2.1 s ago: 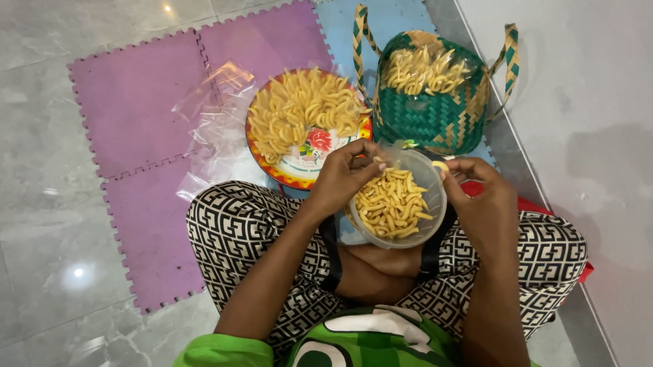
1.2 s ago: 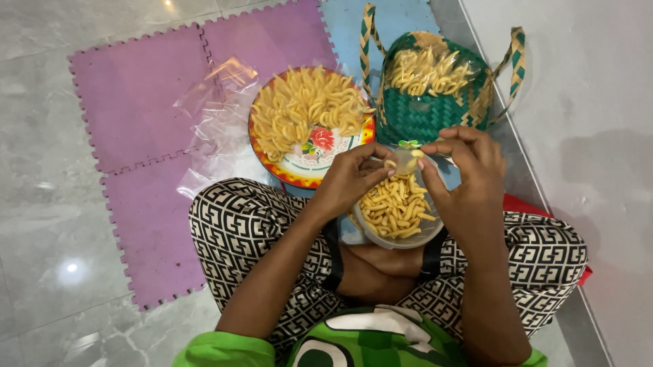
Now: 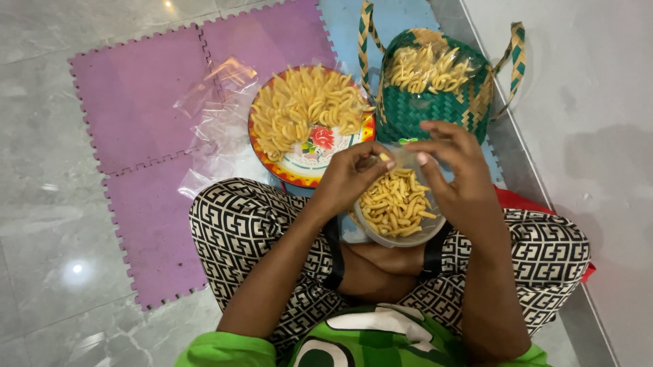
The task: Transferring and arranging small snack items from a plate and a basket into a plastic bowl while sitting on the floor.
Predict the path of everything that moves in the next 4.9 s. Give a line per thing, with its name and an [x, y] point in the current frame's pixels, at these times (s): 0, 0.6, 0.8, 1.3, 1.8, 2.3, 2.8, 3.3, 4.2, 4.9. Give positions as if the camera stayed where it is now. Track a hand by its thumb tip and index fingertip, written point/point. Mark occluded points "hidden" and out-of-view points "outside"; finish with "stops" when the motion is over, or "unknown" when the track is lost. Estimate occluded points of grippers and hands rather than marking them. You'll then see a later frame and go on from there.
long wavy yellow snack: hidden hidden hidden [436, 168] [444, 149] [433, 151] [410, 151] [415, 156] [415, 158] [397, 165]
left hand: [390, 168]/[390, 163] [387, 162]/[387, 151] [384, 155]/[387, 147] [386, 162]/[389, 143] [382, 159]/[390, 148] [382, 159]/[386, 148] [387, 161]/[389, 147] [382, 154]/[383, 140] [387, 159]/[386, 139] [388, 161]/[389, 134]
right hand: [418, 161]/[409, 149] [411, 212]/[409, 214] [416, 205]/[408, 207] [443, 171]/[445, 157] [464, 158]/[475, 147] [455, 162]/[464, 154] [431, 151]/[437, 150] [436, 161]/[440, 160] [436, 162]/[440, 162] [408, 165]/[411, 158]

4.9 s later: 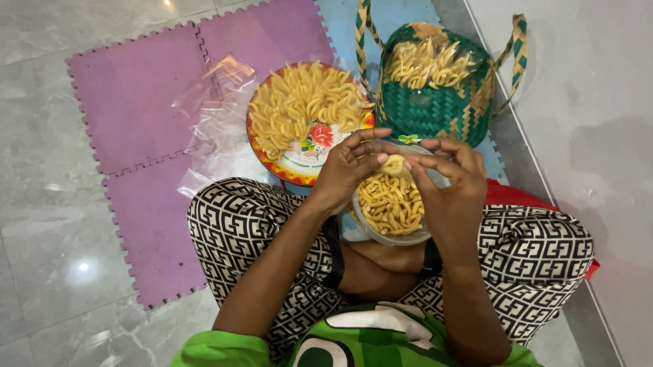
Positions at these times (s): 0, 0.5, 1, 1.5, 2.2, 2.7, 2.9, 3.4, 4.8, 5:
small clear plastic bag: [396, 162] [396, 147] [394, 147] [398, 156] [396, 158] [393, 157] [394, 162] [388, 163] [317, 125] [317, 125]
long wavy yellow snack: [396, 162] [391, 151] [390, 150] [395, 158] hidden hidden hidden hidden hidden hidden
long yellow snack stick: hidden hidden [415, 181] [432, 149] [394, 151] [386, 150] [387, 158] [382, 159] hidden hidden
left hand: [387, 158]/[388, 131] [380, 153]/[375, 121] [382, 153]/[375, 120] [387, 159]/[382, 124] [389, 160]/[383, 125] [393, 166]/[394, 132] [393, 183]/[393, 157] [396, 178]/[397, 150] [310, 136]/[316, 123] [313, 135]/[315, 125]
right hand: [407, 162]/[410, 155] [401, 193]/[400, 185] [422, 188]/[417, 180] [445, 152]/[453, 150] [414, 157]/[415, 150] [426, 150]/[401, 135] [427, 150]/[397, 142] [413, 155]/[396, 150] [489, 167]/[490, 156] [487, 167]/[488, 156]

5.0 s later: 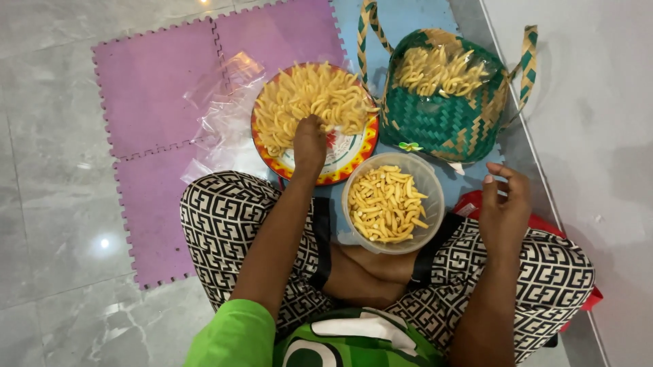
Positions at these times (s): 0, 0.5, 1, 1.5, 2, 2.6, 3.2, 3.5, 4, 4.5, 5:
left hand: [318, 133]/[322, 123] [328, 133]/[325, 116] [325, 135]/[314, 101] [326, 135]/[316, 102] [340, 135]/[336, 97] [340, 126]/[353, 100] [339, 124]/[351, 95] [338, 132]/[342, 97] [302, 106]/[288, 83] [194, 53]/[186, 37] [238, 135]/[217, 130]
right hand: [489, 180]/[491, 169] [483, 178]/[482, 168] [481, 179]/[480, 166] [476, 180]/[475, 166] [470, 182]/[470, 168] [469, 184]/[467, 169] [465, 184]/[464, 169] [466, 184]/[464, 169] [464, 183]/[464, 168] [479, 184]/[479, 171] [482, 186]/[482, 171]

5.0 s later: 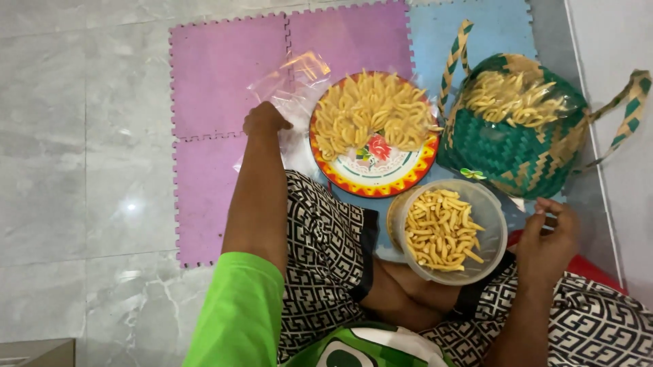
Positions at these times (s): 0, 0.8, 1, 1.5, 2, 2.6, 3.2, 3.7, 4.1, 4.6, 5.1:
small clear plastic bag: hidden hidden hidden [326, 97] [404, 132] [436, 157] [449, 173] [464, 194] [470, 193] [478, 198] [479, 198]
short curved yellow snack: hidden hidden hidden hidden hidden hidden [476, 219] [492, 219] [509, 209] [507, 204] [500, 201]
left hand: [290, 129]/[271, 121] [278, 125]/[268, 123] [275, 119]/[268, 121] [321, 88]/[324, 87] [410, 132]/[400, 130] [438, 167]/[432, 162] [448, 184]/[444, 178] [451, 198]/[453, 192] [457, 196]/[461, 188] [462, 202]/[478, 176] [468, 203]/[481, 174]
right hand: [539, 217]/[541, 201] [523, 210]/[525, 201] [527, 211]/[529, 201] [529, 206]/[525, 196] [536, 212]/[530, 199] [453, 213]/[453, 203] [461, 207]/[470, 203] [482, 216]/[488, 208] [511, 217]/[519, 212] [510, 209]/[518, 205] [501, 204]/[508, 201]

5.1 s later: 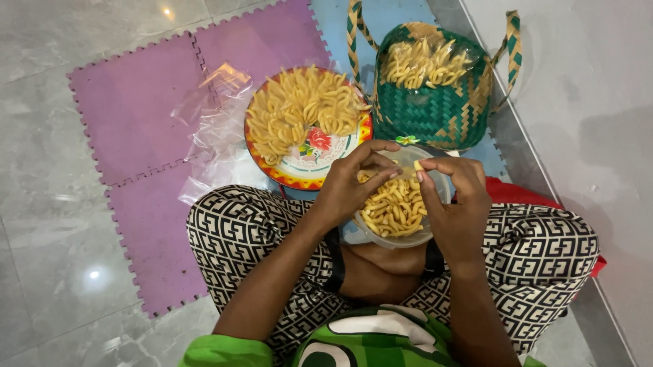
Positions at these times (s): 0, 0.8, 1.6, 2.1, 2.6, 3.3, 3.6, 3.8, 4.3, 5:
small clear plastic bag: [403, 168] [400, 176] [391, 166] [380, 195] [405, 179] [408, 186] [413, 182] [412, 179] [400, 173] [378, 140]
short curved yellow snack: [418, 166] [400, 175] [382, 169] hidden hidden [402, 189] [407, 184] [405, 179] [393, 170] [360, 143]
left hand: [395, 176]/[398, 146] [399, 170]/[410, 159] [381, 150]/[391, 142] [371, 154]/[377, 135] [378, 160]/[384, 137] [405, 180]/[407, 171] [407, 191]/[412, 179] [404, 188]/[408, 167] [398, 180]/[404, 155] [369, 147]/[371, 129]
right hand: [420, 169]/[424, 165] [413, 172]/[406, 166] [431, 168]/[422, 151] [399, 193]/[394, 183] [420, 178]/[412, 156] [423, 176]/[423, 161] [432, 173]/[434, 158] [438, 173]/[426, 160] [418, 182]/[403, 170] [415, 177]/[406, 163]

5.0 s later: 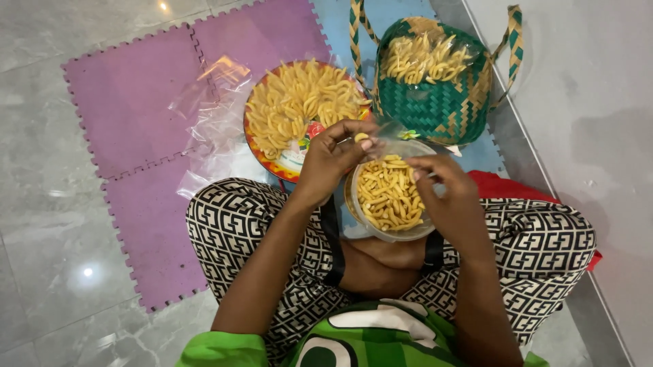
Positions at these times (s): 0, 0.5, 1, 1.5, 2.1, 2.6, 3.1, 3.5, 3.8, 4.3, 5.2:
small clear plastic bag: [380, 136] [388, 135] [390, 147] [394, 153] [404, 161] [406, 165] [403, 173] [397, 173] [397, 176] [393, 168] [382, 142]
short curved yellow snack: [361, 138] [374, 142] [382, 150] [387, 160] [392, 168] [394, 171] hidden hidden hidden hidden hidden
long yellow snack stick: hidden hidden hidden [401, 170] [438, 159] [427, 166] [404, 176] [395, 173] [394, 175] [385, 164] [373, 145]
left hand: [371, 142]/[372, 124] [373, 149]/[378, 124] [378, 151]/[383, 136] [375, 151]/[378, 138] [381, 159]/[390, 147] [383, 164]/[391, 153] [389, 162]/[397, 158] [388, 159]/[394, 156] [392, 182]/[401, 152] [393, 176]/[402, 142] [371, 148]/[374, 115]
right hand: [417, 173]/[407, 159] [408, 173]/[410, 162] [401, 177]/[406, 173] [404, 180]/[406, 171] [456, 169]/[458, 158] [447, 177]/[447, 163] [420, 173]/[429, 158] [412, 187]/[406, 176] [415, 188]/[408, 179] [410, 184]/[409, 171] [395, 173]/[396, 170]

